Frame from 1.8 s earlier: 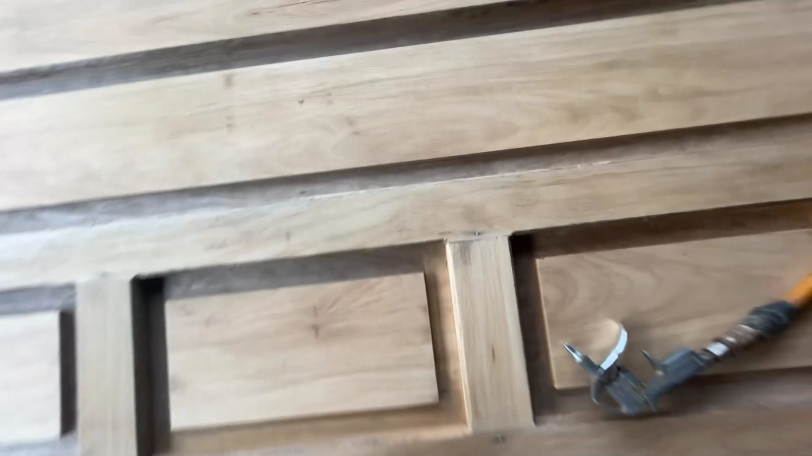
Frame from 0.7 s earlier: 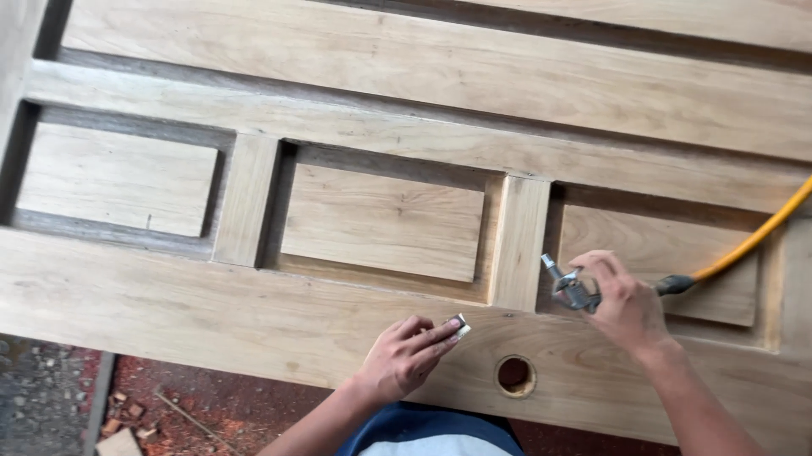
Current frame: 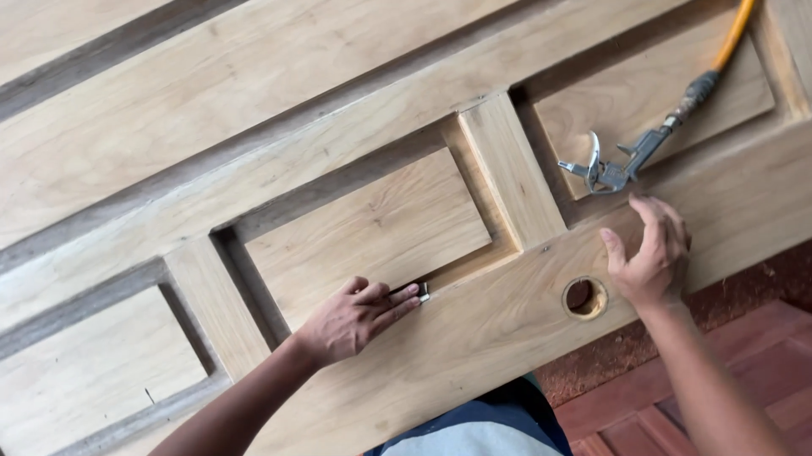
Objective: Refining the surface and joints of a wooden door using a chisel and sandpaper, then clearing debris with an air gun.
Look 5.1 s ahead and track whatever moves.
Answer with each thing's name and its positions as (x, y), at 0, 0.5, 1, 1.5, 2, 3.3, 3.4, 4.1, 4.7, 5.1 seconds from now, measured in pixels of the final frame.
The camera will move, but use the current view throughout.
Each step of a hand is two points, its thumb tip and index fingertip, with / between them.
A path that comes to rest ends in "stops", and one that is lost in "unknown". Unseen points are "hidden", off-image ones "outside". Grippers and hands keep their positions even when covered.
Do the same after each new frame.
small folded dark sandpaper: (416, 293) (447, 280) (445, 272) (429, 287) (434, 279) (478, 255) (483, 264) (377, 442) (235, 313) (234, 315)
left hand: (385, 315)/(417, 297) (417, 298)/(453, 276) (426, 292)/(452, 270) (415, 307)/(426, 289) (413, 289)/(434, 272) (470, 256)/(462, 274) (462, 260)/(457, 273) (350, 450)/(362, 440) (100, 309)/(99, 304) (91, 311)/(92, 305)
right hand: (605, 233)/(633, 203) (598, 227)/(630, 198) (607, 220)/(634, 194) (609, 222)/(627, 206) (610, 220)/(626, 206) (610, 218)/(620, 214) (609, 216)/(617, 213) (395, 441)/(384, 411) (249, 330)/(226, 318) (251, 336)/(226, 325)

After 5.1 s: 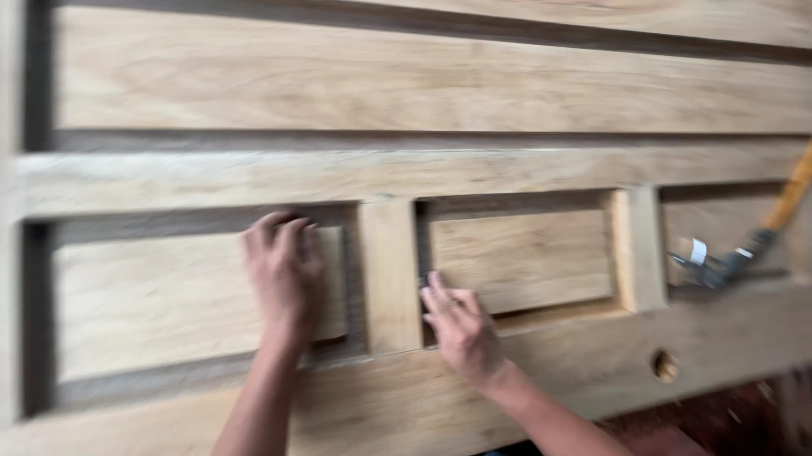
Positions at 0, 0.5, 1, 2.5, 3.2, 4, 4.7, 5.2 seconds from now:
small folded dark sandpaper: (426, 282) (420, 283) (430, 275) (417, 236) (417, 249) (414, 201) (470, 207) (494, 373)
right hand: (427, 309)/(424, 289) (426, 313)/(422, 288) (431, 295)/(425, 271) (427, 249)/(415, 228) (422, 274)/(413, 255) (421, 246)/(412, 226) (485, 223)/(474, 211) (510, 368)/(492, 363)

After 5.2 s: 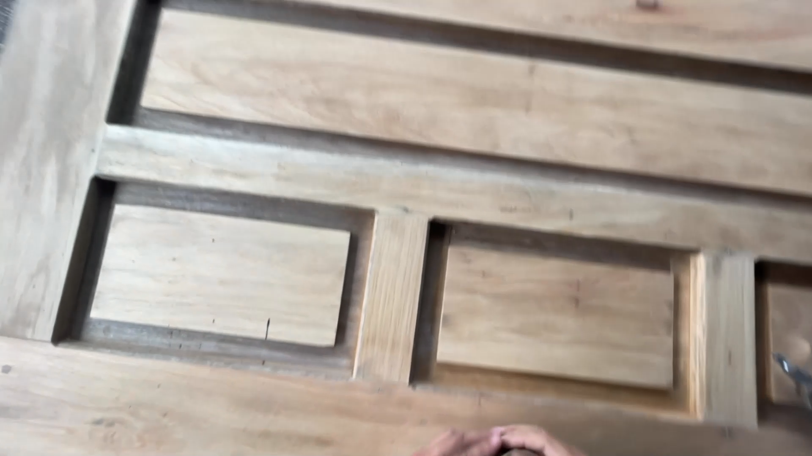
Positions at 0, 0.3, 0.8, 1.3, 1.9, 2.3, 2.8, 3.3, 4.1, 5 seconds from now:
metal air gun with orange hose: (802, 384) (802, 384) outside (643, 347) (659, 349) stops
small folded dark sandpaper: (501, 445) (446, 322) (444, 350) (430, 335) (506, 370) (481, 365) (448, 384) (451, 337) (439, 326) (441, 239)

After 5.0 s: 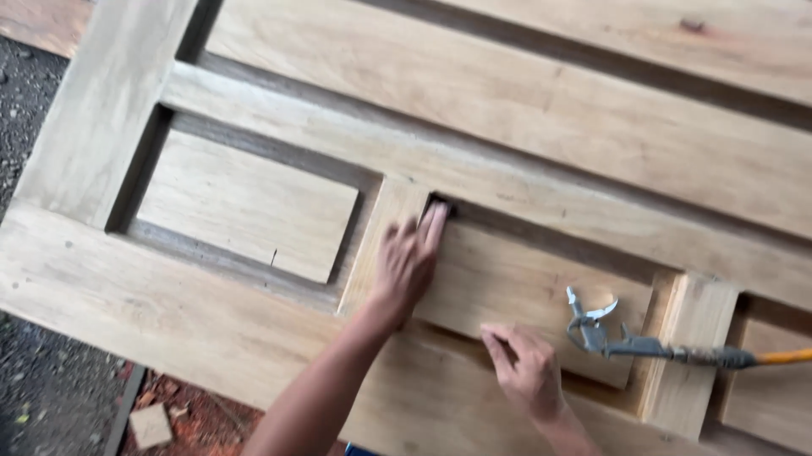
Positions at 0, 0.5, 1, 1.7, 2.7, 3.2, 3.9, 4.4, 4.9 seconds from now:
small folded dark sandpaper: (440, 206) (443, 205) (442, 206) (435, 242) (441, 226) (444, 219) (434, 238) (435, 218) (418, 279)
left hand: (426, 245)/(439, 208) (426, 246)/(439, 210) (427, 247)/(443, 214) (421, 265)/(432, 226) (416, 267)/(431, 225) (422, 261)/(433, 223) (417, 273)/(424, 241) (419, 254)/(429, 224) (399, 290)/(417, 255)
right hand: (489, 336)/(485, 331) (486, 336)/(484, 333) (485, 333)/(485, 330) (486, 332)/(486, 330) (490, 334)/(492, 329) (488, 334)/(491, 328) (491, 331)/(492, 330) (490, 333)/(491, 332) (503, 342)/(507, 337)

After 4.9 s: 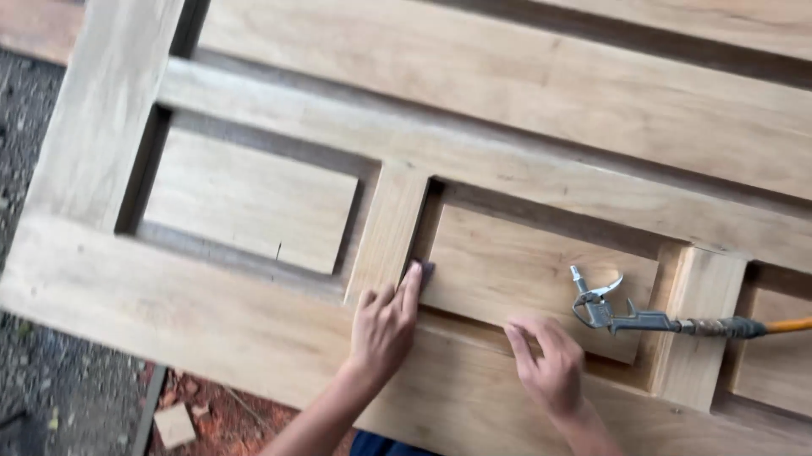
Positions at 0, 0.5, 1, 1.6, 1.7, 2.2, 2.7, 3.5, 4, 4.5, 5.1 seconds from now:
metal air gun with orange hose: (622, 320) (584, 326) (493, 345) (563, 341) stops
small folded dark sandpaper: (422, 270) (395, 331) (390, 322) (423, 324) (428, 295) (427, 261) (429, 226) (439, 188) (437, 184) (445, 178) (433, 221)
left hand: (404, 282)/(420, 246) (370, 349)/(389, 327) (382, 333)/(390, 319) (405, 342)/(411, 322) (407, 335)/(418, 313) (364, 131)/(361, 119) (365, 132)/(368, 123) (367, 129)/(368, 118) (364, 130)/(365, 118) (371, 130)/(374, 118) (372, 130)/(373, 119)
right hand: (511, 328)/(515, 323) (578, 326)/(564, 299) (468, 332)/(491, 318) (400, 318)/(419, 303) (423, 297)/(427, 283) (417, 268)/(430, 268) (427, 226)/(433, 222) (439, 198)/(443, 191) (434, 200)/(440, 190) (437, 198)/(444, 189) (432, 220)/(439, 205)

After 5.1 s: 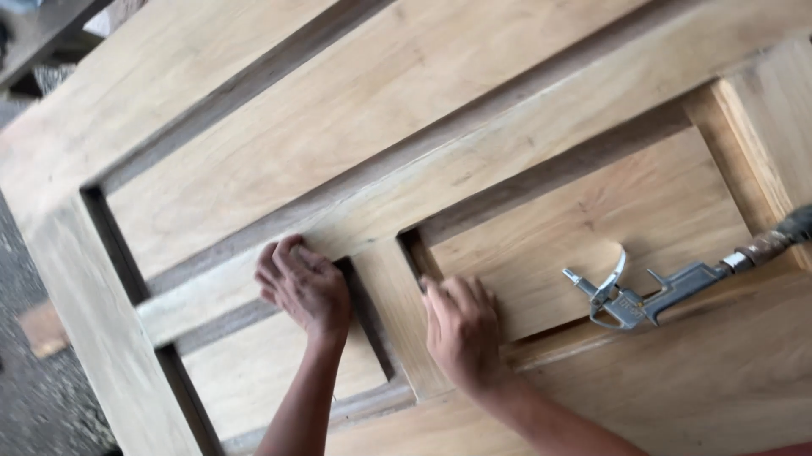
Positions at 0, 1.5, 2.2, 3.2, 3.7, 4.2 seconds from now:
small folded dark sandpaper: (424, 284) (410, 263) (391, 239) (424, 318) (394, 266) (391, 260)
left hand: (304, 248)/(297, 240) (293, 256)/(282, 245) (288, 261)/(277, 249) (295, 255)/(287, 245) (292, 253)/(284, 243) (289, 256)/(283, 246)
right hand: (421, 284)/(417, 264) (417, 266)/(419, 269) (399, 247)/(400, 252) (414, 315)/(405, 299) (400, 291)/(389, 275) (397, 285)/(384, 271)

